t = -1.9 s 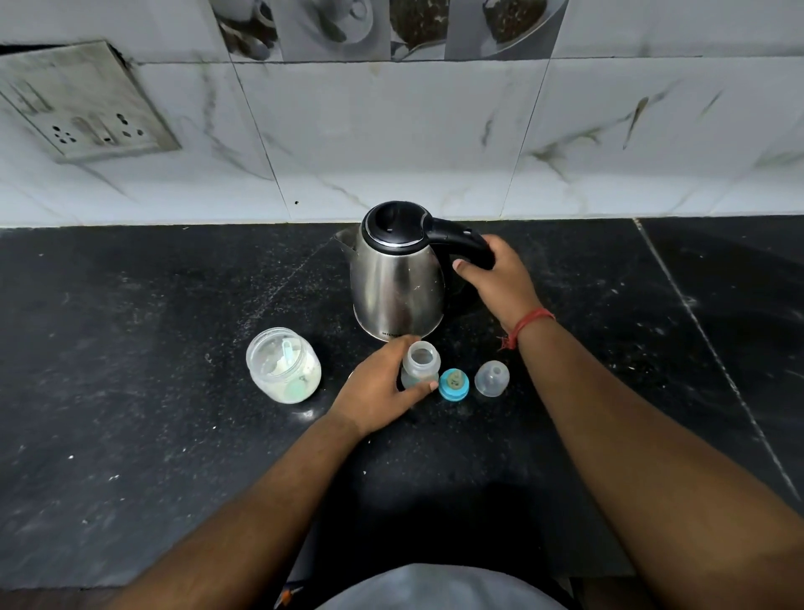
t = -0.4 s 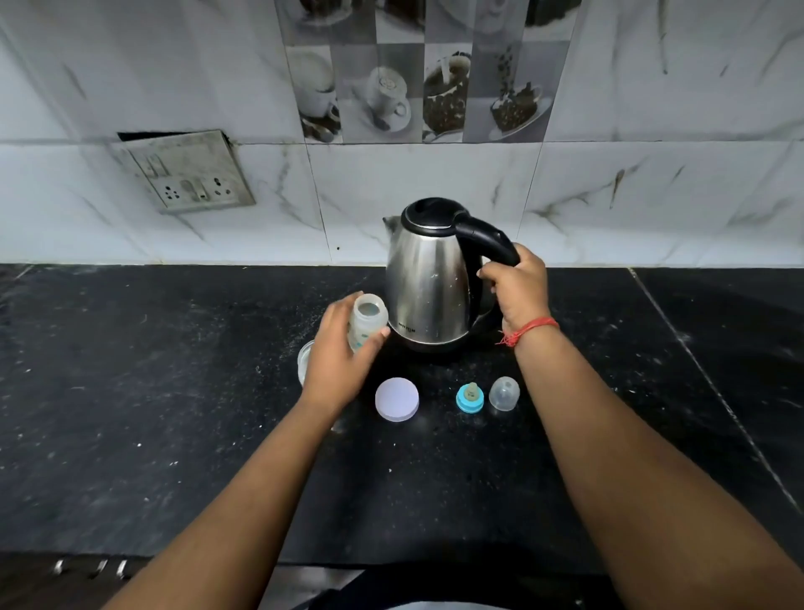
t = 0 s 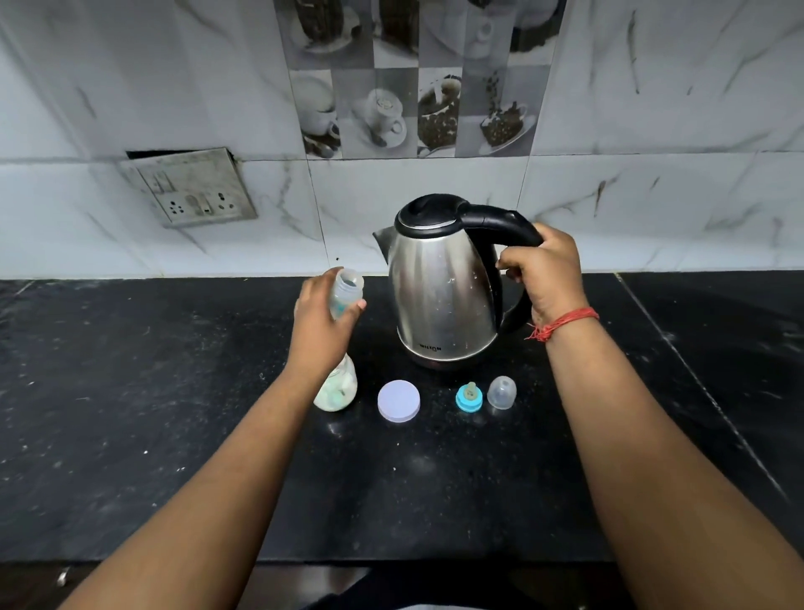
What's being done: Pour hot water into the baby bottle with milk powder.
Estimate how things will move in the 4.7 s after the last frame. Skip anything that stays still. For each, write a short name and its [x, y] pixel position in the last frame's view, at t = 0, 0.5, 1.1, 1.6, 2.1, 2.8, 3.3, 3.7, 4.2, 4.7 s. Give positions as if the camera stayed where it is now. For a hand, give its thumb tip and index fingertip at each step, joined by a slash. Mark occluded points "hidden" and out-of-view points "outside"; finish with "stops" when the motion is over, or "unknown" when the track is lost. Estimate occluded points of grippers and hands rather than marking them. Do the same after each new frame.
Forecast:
steel electric kettle: [445, 283] [448, 303] [446, 300] [447, 293] [449, 275] [451, 268] [454, 264] [460, 260] [461, 256] [459, 267]
clear baby bottle: [345, 293] [351, 310] [356, 305] [358, 304] [359, 300] [361, 295] [366, 291] [372, 292] [372, 291] [367, 298]
left hand: [360, 303]/[343, 274] [363, 323]/[348, 289] [367, 320]/[352, 285] [368, 317]/[355, 282] [369, 313]/[354, 278] [373, 308]/[362, 275] [377, 304]/[364, 273] [385, 303]/[371, 272] stops
right hand: [498, 265]/[504, 252] [495, 269]/[501, 257] [479, 256]/[472, 244] [466, 243]/[447, 227] [465, 222]/[463, 212] [462, 215]/[459, 205] [464, 209]/[459, 199] [465, 201]/[460, 193] [465, 197]/[457, 189] [489, 215]/[488, 205]

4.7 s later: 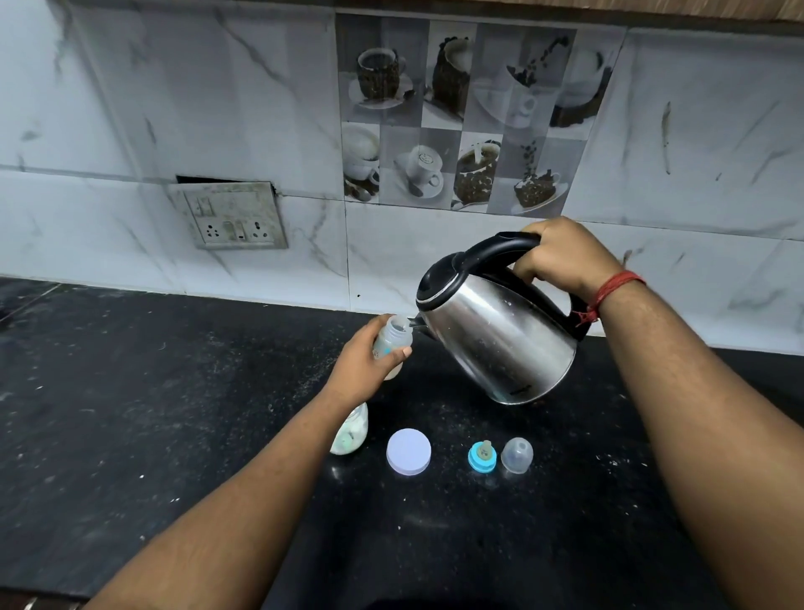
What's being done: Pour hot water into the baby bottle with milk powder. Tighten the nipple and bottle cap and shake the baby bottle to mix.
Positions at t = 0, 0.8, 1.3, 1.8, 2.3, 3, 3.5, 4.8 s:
steel electric kettle: [495, 327] [484, 320] [460, 326] [450, 326] [457, 333] [450, 328] stops
clear baby bottle: [392, 343] [393, 347] [399, 350] [404, 349] [414, 357] [431, 397] [435, 429] [425, 405]
blue ring with nipple: [482, 455] [482, 455] [482, 455] [482, 455] [482, 455] [482, 455] [479, 456] [441, 378]
left hand: [408, 349]/[402, 320] [406, 349]/[399, 325] [411, 352]/[401, 327] [416, 353]/[408, 327] [424, 361]/[420, 334] [447, 403]/[442, 375] [450, 436]/[448, 405] [445, 411]/[436, 377]
right hand: [525, 277]/[525, 267] [531, 315]/[533, 304] [488, 330]/[488, 316] [483, 344]/[480, 327] [491, 349]/[491, 330] [515, 393]/[525, 383] [474, 467]/[486, 417] [443, 402]/[436, 348]

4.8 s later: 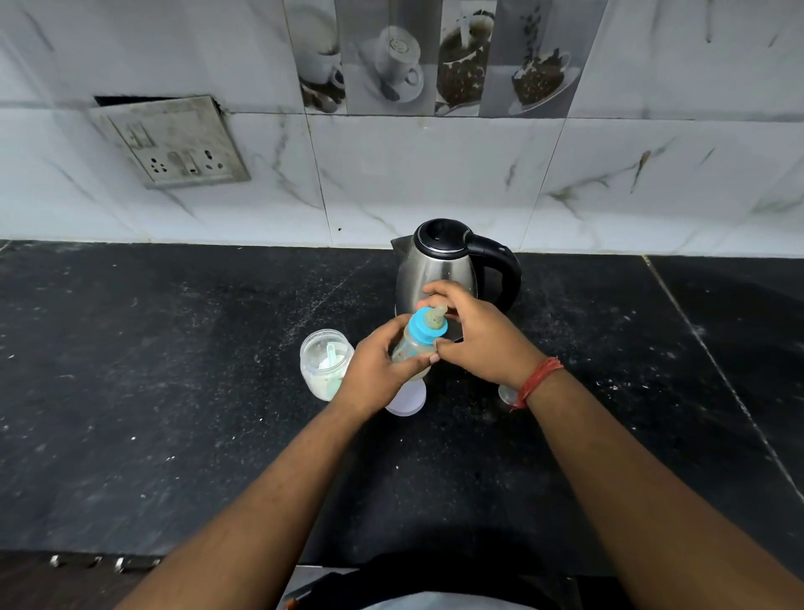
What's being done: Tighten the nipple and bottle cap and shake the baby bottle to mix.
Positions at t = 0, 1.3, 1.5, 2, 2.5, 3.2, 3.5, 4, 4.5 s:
clear baby bottle: [415, 351] [420, 331] [421, 331] [422, 325] [422, 329] [422, 327] [424, 325] [422, 320] [426, 316]
blue ring with nipple: [430, 322] [433, 300] [437, 299] [437, 295] [437, 300] [437, 291] [433, 293] [424, 282] [428, 276]
left hand: [437, 357]/[426, 320] [440, 333]/[429, 297] [443, 336]/[432, 299] [443, 329]/[434, 291] [443, 334]/[434, 295] [446, 326]/[438, 291] [441, 324]/[433, 285] [434, 319]/[424, 280] [434, 313]/[427, 275]
right hand: [434, 347]/[423, 289] [434, 321]/[435, 253] [420, 316]/[433, 275] [440, 319]/[435, 277] [443, 325]/[429, 258] [410, 310]/[448, 241] [437, 318]/[438, 250] [416, 304]/[437, 254] [417, 294]/[428, 251]

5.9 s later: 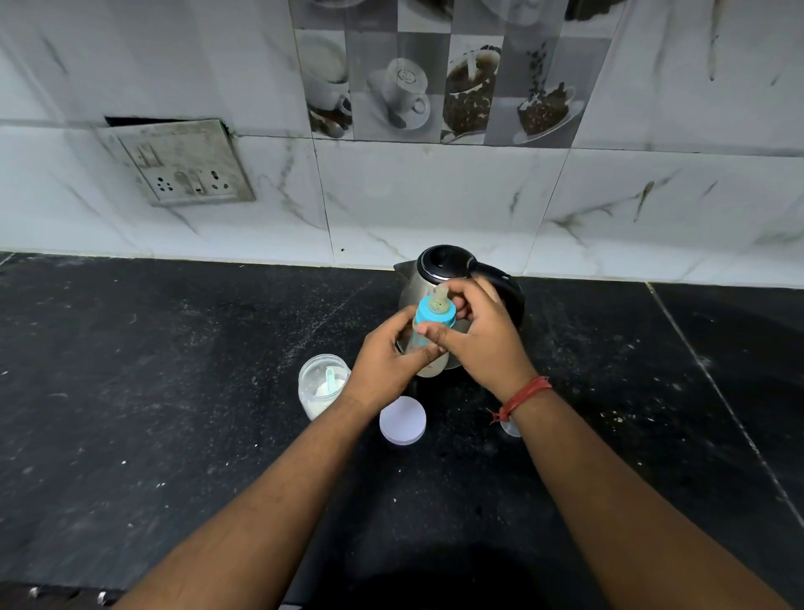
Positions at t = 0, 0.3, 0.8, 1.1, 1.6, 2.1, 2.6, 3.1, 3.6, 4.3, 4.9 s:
clear baby bottle: [430, 348] [430, 352] [434, 355] [439, 355] [436, 350] [436, 355] [439, 361] [439, 349] [440, 353] [427, 393] [431, 389]
blue ring with nipple: [436, 309] [437, 317] [442, 318] [447, 317] [443, 313] [445, 316] [448, 319] [448, 310] [448, 317] [437, 366] [444, 366]
clear dome bottle cap: [510, 428] [510, 428] [510, 428] [510, 428] [510, 428] [510, 428] [510, 428] hidden hidden [515, 418] [466, 344]
left hand: [442, 343]/[438, 303] [445, 349]/[438, 310] [448, 354]/[439, 313] [456, 354]/[447, 311] [449, 349]/[440, 307] [450, 354]/[444, 313] [445, 356]/[449, 321] [451, 346]/[444, 306] [456, 346]/[445, 321] [450, 392]/[428, 358] [458, 392]/[441, 357]
right hand: [419, 330]/[434, 294] [443, 334]/[439, 291] [434, 342]/[441, 298] [425, 336]/[444, 301] [439, 334]/[446, 284] [438, 338]/[434, 302] [436, 336]/[428, 303] [432, 320]/[435, 299] [433, 320]/[448, 298] [508, 429]/[512, 399] [452, 358]/[462, 319]

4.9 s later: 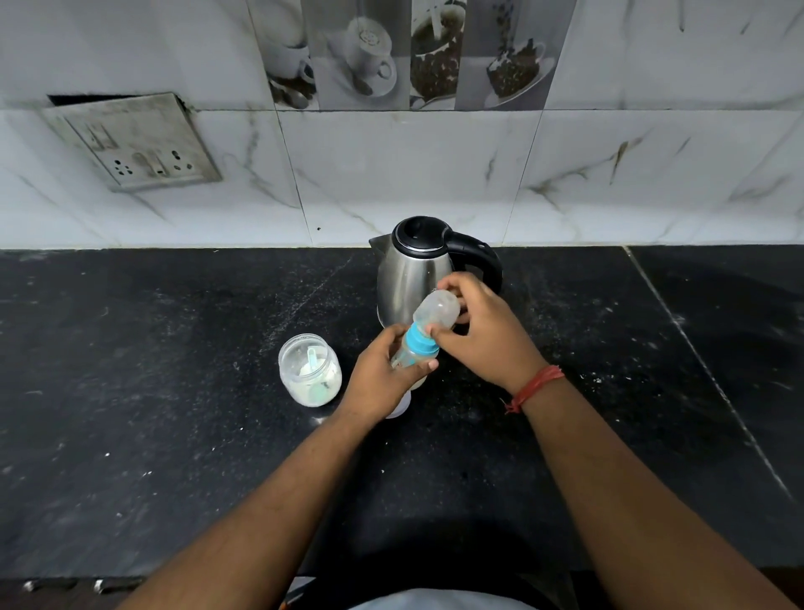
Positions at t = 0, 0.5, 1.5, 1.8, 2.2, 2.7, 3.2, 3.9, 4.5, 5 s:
clear baby bottle: [411, 361] [410, 347] [443, 351] [452, 350] [479, 320] [502, 284] [478, 287] [486, 273] [494, 253] [502, 244]
blue ring with nipple: [423, 337] [422, 320] [449, 313] [464, 308] [502, 274] [551, 254] [515, 243] [524, 225] [550, 222] [559, 216]
clear dome bottle cap: [437, 311] [429, 310] [452, 296] [469, 289] [512, 255] [573, 243] [530, 225] [540, 205] [572, 211] [580, 204]
left hand: [438, 362]/[420, 328] [432, 348]/[421, 319] [455, 320]/[454, 320] [434, 304]/[436, 293] [427, 307]/[398, 242] [410, 293]/[377, 232] [404, 291]/[369, 228] [401, 279]/[365, 216] [395, 263]/[360, 203] [400, 254]/[364, 196]
right hand: [429, 329]/[437, 289] [422, 332]/[429, 286] [427, 356]/[465, 265] [433, 350]/[479, 262] [462, 316]/[520, 227] [508, 266]/[594, 221] [482, 258]/[556, 202] [488, 246]/[563, 184] [488, 238]/[562, 190] [500, 231]/[574, 188]

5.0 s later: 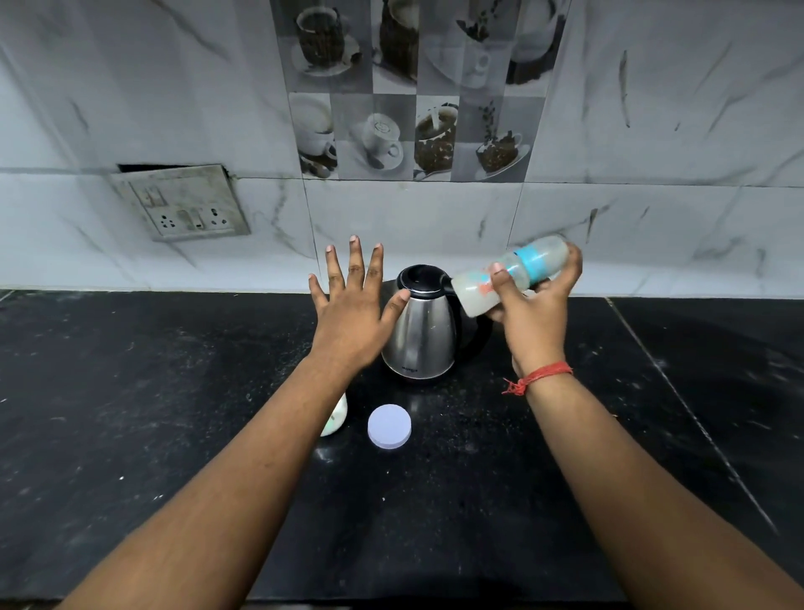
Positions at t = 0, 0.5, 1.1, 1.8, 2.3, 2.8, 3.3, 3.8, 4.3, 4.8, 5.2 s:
clear baby bottle: [489, 284] [497, 278] [463, 311] [497, 276] [488, 283] [471, 293] [460, 310] [459, 316] [471, 293] [488, 275] [466, 315]
blue ring with nipple: [533, 262] [541, 254] [482, 270] [541, 253] [529, 258] [498, 258] [476, 270] [474, 275] [503, 257] [528, 251] [481, 274]
clear dome bottle cap: [549, 253] [558, 245] [490, 255] [557, 244] [545, 248] [510, 244] [483, 253] [479, 257] [517, 243] [545, 242] [487, 259]
right hand: [486, 273]/[544, 241] [495, 264]/[556, 235] [461, 290]/[505, 236] [491, 262]/[555, 228] [486, 269]/[546, 235] [467, 278]/[518, 228] [451, 293]/[492, 229] [450, 295]/[494, 234] [469, 273]/[524, 226] [485, 263]/[543, 225] [462, 294]/[498, 237]

